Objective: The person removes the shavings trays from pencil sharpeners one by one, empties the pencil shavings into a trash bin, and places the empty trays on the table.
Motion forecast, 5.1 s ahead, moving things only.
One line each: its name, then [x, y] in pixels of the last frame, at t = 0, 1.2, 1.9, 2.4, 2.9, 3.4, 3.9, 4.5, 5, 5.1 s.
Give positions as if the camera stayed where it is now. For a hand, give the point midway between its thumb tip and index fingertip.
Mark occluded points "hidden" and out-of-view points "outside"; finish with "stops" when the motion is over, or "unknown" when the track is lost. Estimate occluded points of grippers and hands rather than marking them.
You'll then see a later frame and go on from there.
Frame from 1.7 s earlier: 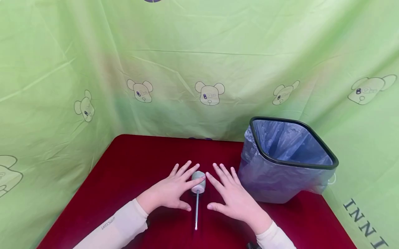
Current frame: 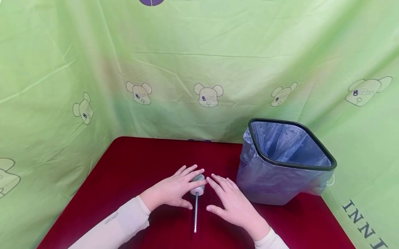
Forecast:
left hand: [203, 196] [200, 186] [203, 186] [204, 187] [205, 187] [203, 186] [204, 187] [203, 189] [199, 188] [198, 188]

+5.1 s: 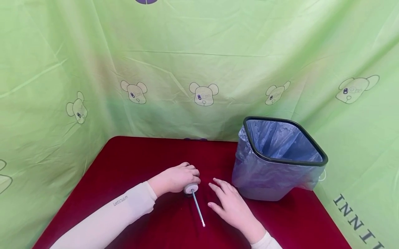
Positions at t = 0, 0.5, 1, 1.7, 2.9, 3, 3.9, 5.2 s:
right hand: [213, 195] [213, 196] [213, 195] [212, 195] [208, 196] [207, 196] [201, 197] [199, 196]

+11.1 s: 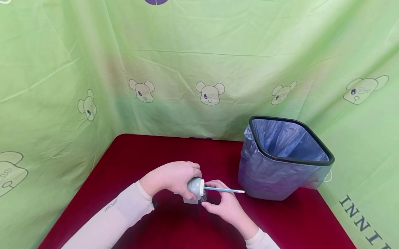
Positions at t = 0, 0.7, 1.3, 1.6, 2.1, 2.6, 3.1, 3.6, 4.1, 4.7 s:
right hand: [207, 196] [207, 196] [208, 196] [209, 196] [212, 195] [213, 196] [215, 195] [216, 197] stops

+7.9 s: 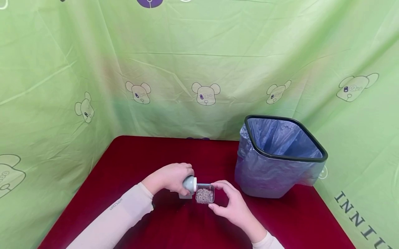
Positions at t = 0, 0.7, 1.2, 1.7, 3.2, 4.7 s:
right hand: [214, 197] [214, 198] [213, 199] [213, 199] [213, 198] [218, 190]

